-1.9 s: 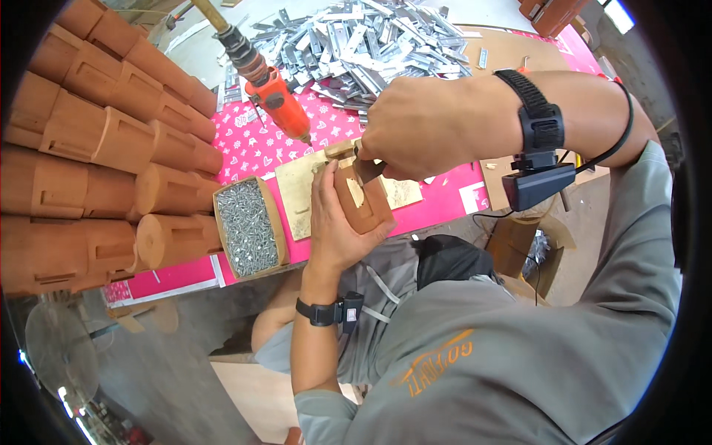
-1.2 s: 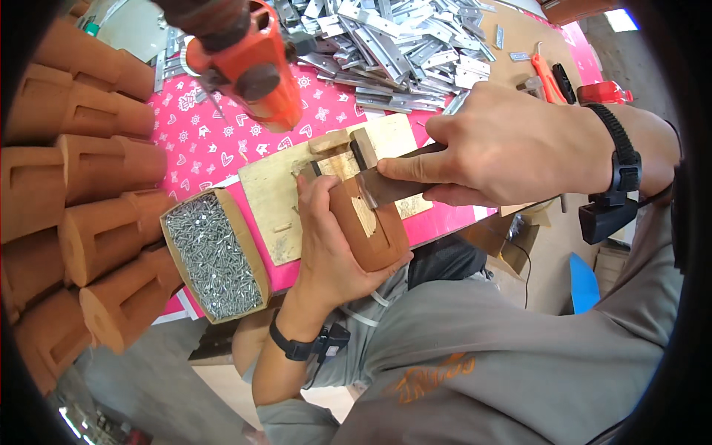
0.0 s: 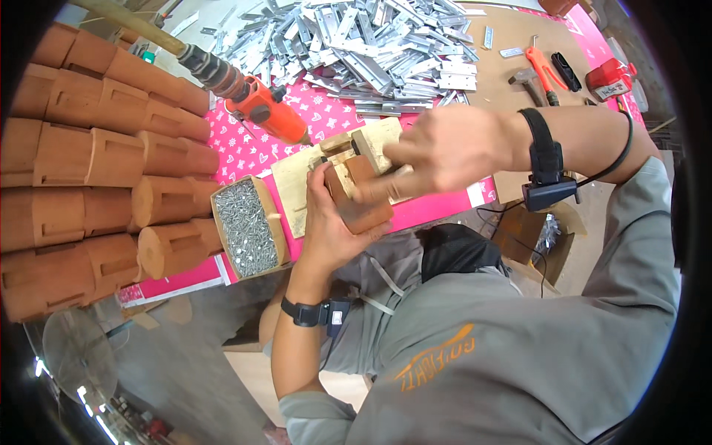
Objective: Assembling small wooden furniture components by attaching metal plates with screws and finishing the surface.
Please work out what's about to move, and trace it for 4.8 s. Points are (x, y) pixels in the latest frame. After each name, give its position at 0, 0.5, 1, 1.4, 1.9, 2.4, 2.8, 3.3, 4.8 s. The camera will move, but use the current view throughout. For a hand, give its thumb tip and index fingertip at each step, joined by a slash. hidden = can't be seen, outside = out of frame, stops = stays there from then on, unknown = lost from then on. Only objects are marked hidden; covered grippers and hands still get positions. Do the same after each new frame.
flat steel chisel blade: (370, 197) (378, 177) (367, 175) (371, 173) (378, 174) (371, 176) (371, 173) (384, 186) (385, 194)
right hand: (414, 182)/(372, 190) (414, 183)/(378, 165) (398, 172)/(375, 161) (405, 175)/(369, 159) (416, 176)/(377, 159) (408, 182)/(371, 163) (405, 178)/(363, 163) (417, 193)/(375, 172) (419, 202)/(379, 180)

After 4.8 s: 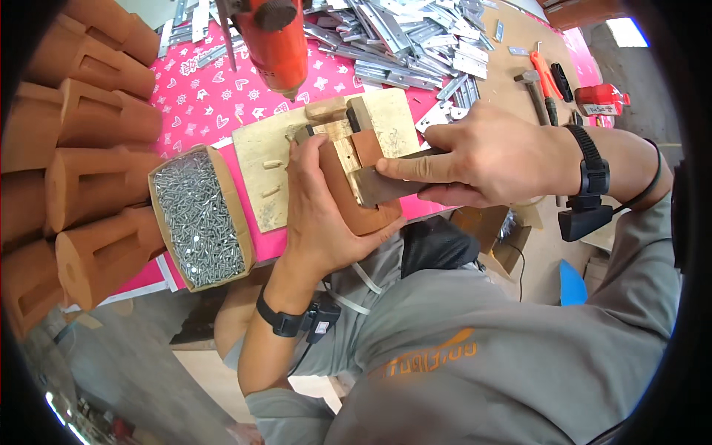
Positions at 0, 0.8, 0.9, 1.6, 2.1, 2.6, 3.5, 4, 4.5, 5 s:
flat steel chisel blade: (395, 182) (407, 234) (416, 217) (438, 198) (417, 197) (420, 195) (416, 205) (420, 199) (422, 198) (431, 177)
left hand: (389, 212)/(320, 129) (385, 209)/(306, 128) (382, 210)/(305, 132) (344, 207)/(332, 201) (284, 193)/(273, 158) (291, 183)/(269, 165) (303, 203)/(286, 186) (323, 241)/(322, 235) (374, 248)/(373, 233) (358, 221)/(299, 139)
right hand: (436, 197)/(391, 164) (465, 217)/(415, 232) (470, 207)/(421, 206) (474, 213)/(447, 182) (457, 205)/(429, 178) (455, 209)/(430, 178) (448, 223)/(422, 189) (454, 214)/(429, 183) (456, 213)/(432, 180) (460, 197)/(439, 158)

